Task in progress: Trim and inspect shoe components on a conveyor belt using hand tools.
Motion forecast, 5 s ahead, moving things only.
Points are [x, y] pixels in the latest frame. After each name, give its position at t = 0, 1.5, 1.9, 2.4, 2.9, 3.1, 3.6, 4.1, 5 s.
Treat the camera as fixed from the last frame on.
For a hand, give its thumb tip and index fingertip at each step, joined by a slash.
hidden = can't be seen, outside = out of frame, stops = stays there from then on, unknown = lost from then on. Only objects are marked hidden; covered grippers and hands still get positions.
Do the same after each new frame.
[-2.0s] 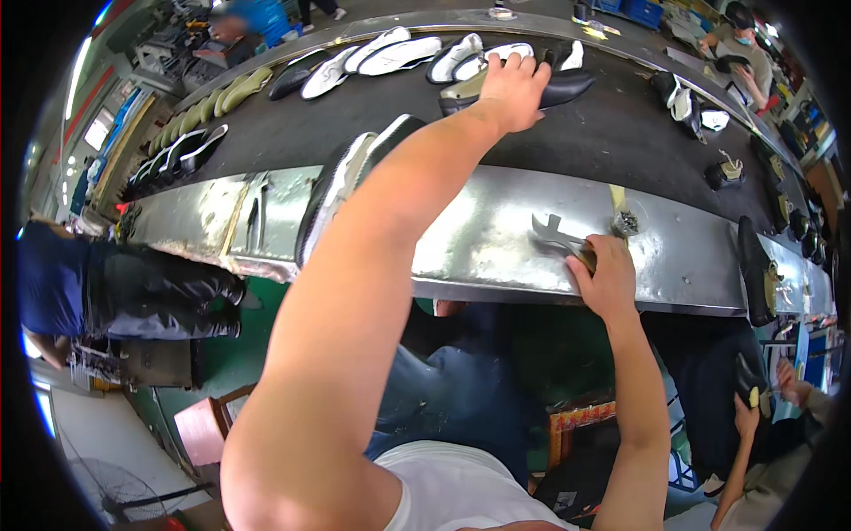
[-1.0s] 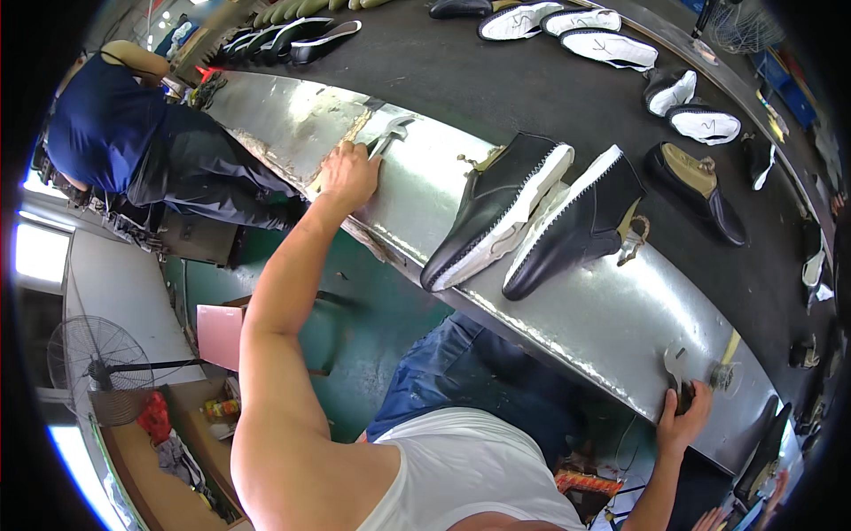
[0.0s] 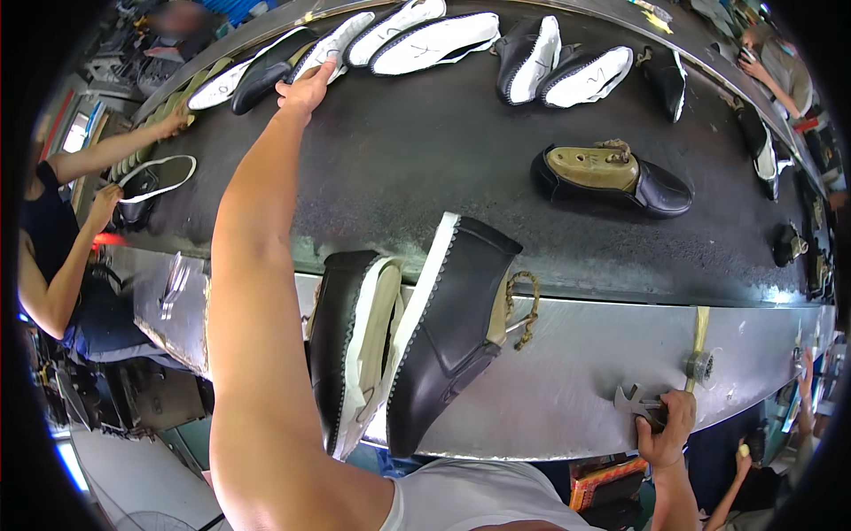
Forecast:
metal lasting pliers with brass-colored handles: [641, 405] [414, 352] [513, 347] [541, 470] [503, 497] [500, 497] [496, 458] [514, 465] [522, 448]
black shoe with white bottom: [449, 325] [435, 315] [450, 300] [483, 483] [472, 480] [469, 480] [471, 467] [478, 459] [481, 459]
black shoe with white bottom: [332, 48] [200, 377] stops
left hand: [332, 58]/[314, 64] [330, 428]/[299, 407] [426, 464]/[409, 432] [481, 494]/[461, 443] [471, 478]/[461, 437] [463, 470]/[458, 436] [465, 447]/[469, 419] [477, 431]/[478, 405] [456, 483]/[467, 444]
right hand: [642, 419]/[665, 398] [391, 408]/[460, 359] [468, 369]/[477, 351] [525, 501]/[533, 477] [506, 519]/[501, 508] [501, 517]/[493, 503] [499, 479]/[505, 467] [515, 491]/[518, 490] [508, 472]/[513, 461]

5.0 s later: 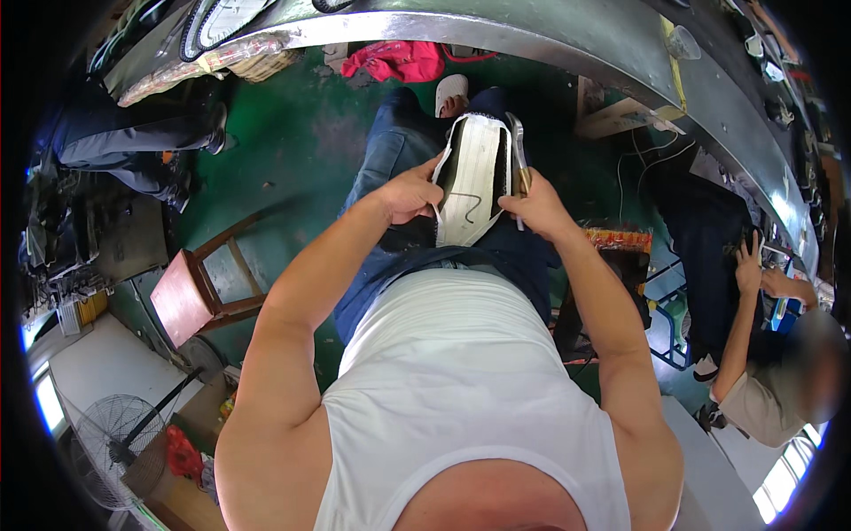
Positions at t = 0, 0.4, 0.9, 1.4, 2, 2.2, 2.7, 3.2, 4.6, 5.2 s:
metal lasting pliers with brass-colored handles: [520, 162] [500, 208] [486, 207] [503, 174] [493, 168] [514, 185] [555, 193] [518, 188] [495, 187] [543, 184]
black shoe with white bottom: [472, 179] [486, 180] [475, 171] [479, 171] [476, 178] [482, 175] [477, 156] [490, 164] [472, 182] [475, 185]
left hand: [443, 202]/[456, 161] [459, 227]/[450, 170] [438, 167]/[443, 167] [463, 185]/[464, 151] [458, 204]/[434, 178] [463, 232]/[447, 172] [502, 103]/[494, 83] [462, 157]/[456, 171] [462, 150]/[473, 148] [479, 149]/[478, 151]
right hand: [505, 198]/[510, 187] [530, 233]/[521, 204] [512, 230]/[512, 214] [525, 198]/[527, 187] [504, 192]/[512, 192] [516, 213]/[519, 213] [550, 229]/[544, 220] [535, 223]/[531, 201] [491, 215]/[490, 228] [550, 206]/[543, 216]

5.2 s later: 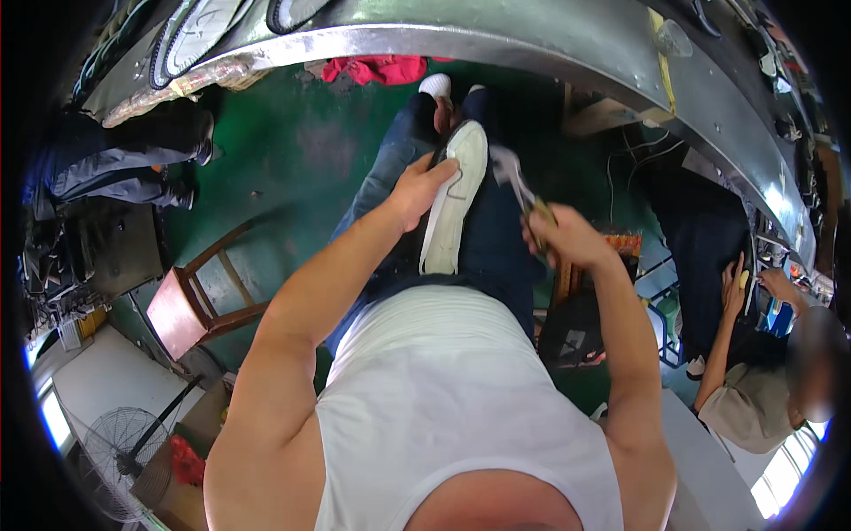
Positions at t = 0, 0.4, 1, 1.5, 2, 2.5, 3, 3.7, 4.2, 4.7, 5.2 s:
metal lasting pliers with brass-colored handles: [523, 194] [476, 156] [486, 236] [483, 262] [510, 210] [512, 206] [499, 202] [501, 198] [476, 189] [466, 174] [468, 175]
black shoe with white bottom: [452, 198] [454, 198] [456, 196] [458, 190] [457, 196] [436, 151] outside outside stops
black shoe with white bottom: [296, 13] [296, 13] [296, 13] [296, 13] [296, 13] [296, 13] [305, 21] [318, 33] [417, 195] [421, 195] [428, 193]
left hand: [456, 160]/[457, 160] [462, 168]/[458, 165] [463, 173]/[458, 165] [455, 189]/[434, 162] [452, 234]/[421, 189] [397, 196]/[407, 151] outside outside [402, 141]/[413, 111] [421, 145]/[424, 111] [435, 140]/[437, 118]
right hand: [530, 217]/[523, 226] [492, 176]/[507, 193] [502, 264]/[504, 251] [504, 287]/[508, 295] [518, 252]/[512, 260] [515, 228]/[508, 239] [509, 216]/[498, 229] [513, 207]/[498, 225] [485, 234]/[481, 225] [475, 212]/[469, 216] [479, 214]/[481, 200]

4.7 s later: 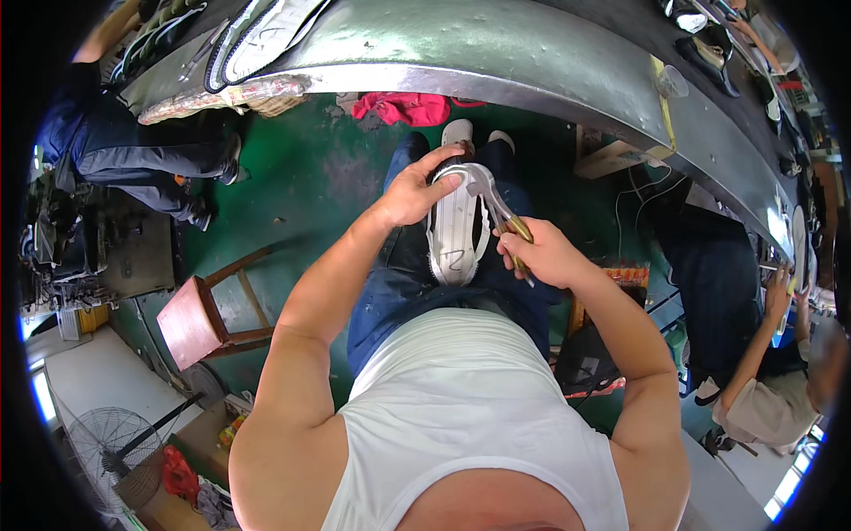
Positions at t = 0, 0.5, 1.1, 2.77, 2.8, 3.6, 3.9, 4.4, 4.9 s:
metal lasting pliers with brass-colored handles: [496, 207] [496, 209] [536, 181] [511, 211] [512, 210] [523, 220] [555, 225] [510, 238] [510, 225]
black shoe with white bottom: [456, 223] [459, 224] [473, 223] [487, 220] [485, 220] [480, 217] [477, 184] [475, 227] [485, 228]
left hand: [457, 178]/[460, 149] [469, 175]/[470, 156] [472, 198]/[471, 176] [470, 220]/[471, 189] [472, 224]/[473, 191] [461, 262]/[447, 203] [489, 176]/[462, 112] [463, 217]/[467, 193] [477, 210]/[464, 216]
right hand: [503, 241]/[497, 245] [505, 245]/[506, 232] [506, 222]/[532, 204] [522, 239]/[527, 234] [524, 240]/[528, 238] [522, 244]/[521, 252] [559, 236]/[541, 243] [515, 268]/[522, 263] [517, 249]/[522, 260]

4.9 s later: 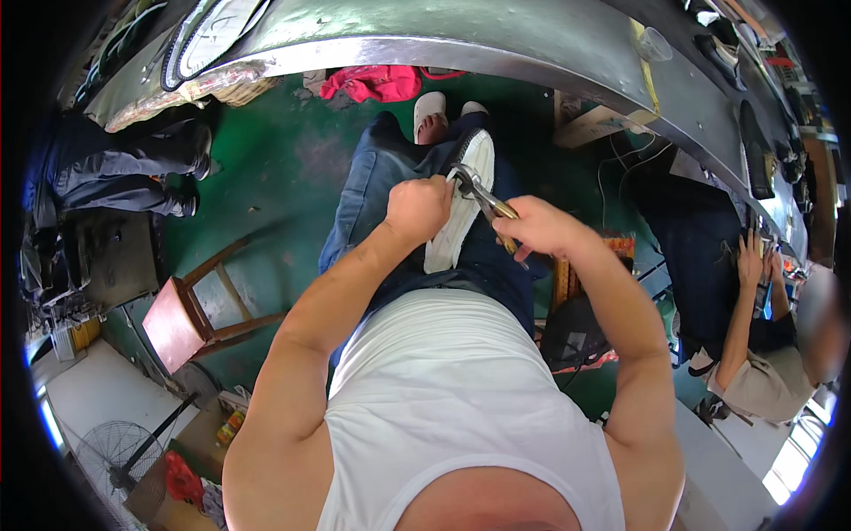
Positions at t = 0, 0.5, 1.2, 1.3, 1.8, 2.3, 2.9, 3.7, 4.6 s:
metal lasting pliers with brass-colored handles: [484, 198] [467, 203] [510, 177] [489, 154] [507, 211] [469, 223] [478, 246] [497, 257] [498, 199]
left hand: [449, 184]/[435, 191] [445, 167]/[451, 167] [467, 177]/[453, 173] [470, 179]/[453, 171] [476, 180]/[444, 170] [466, 180]/[448, 175] [464, 202]/[447, 170] [446, 239]/[420, 198] [444, 248]/[420, 190]
right hand: [492, 223]/[499, 235] [468, 229]/[477, 230] [516, 189]/[514, 213] [496, 176]/[503, 197] [515, 237]/[523, 243] [489, 244]/[493, 233] [499, 269]/[503, 263] [510, 279]/[516, 274] [500, 224]/[504, 234]

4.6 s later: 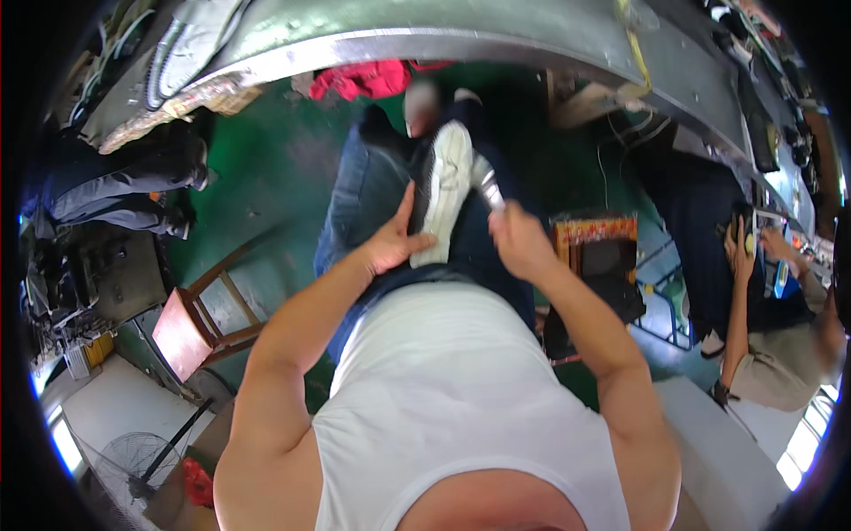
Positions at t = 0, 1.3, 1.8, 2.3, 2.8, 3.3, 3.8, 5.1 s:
metal lasting pliers with brass-colored handles: [489, 189] [501, 195] [505, 188] [500, 119] [471, 130] [451, 135] [485, 148] [446, 137]
black shoe with white bottom: [441, 194] outside stops
black shoe with white bottom: [197, 44] [207, 52] [279, 59] [457, 202] [435, 214] [431, 213] [400, 194] [408, 190]
left hand: [438, 241]/[412, 184] [221, 17]/[200, 2] [265, 40]/[256, 24] [424, 222]/[407, 180] [415, 189]/[418, 186] [344, 175]/[339, 148] [402, 163]/[389, 115] [398, 142]/[400, 121]
right hand: [492, 213]/[499, 224] [510, 197]/[497, 214] [500, 198]/[499, 209] [492, 153]/[502, 151] [467, 188]/[480, 156] [454, 189]/[467, 157] [475, 179]/[471, 174] [449, 192]/[459, 195]

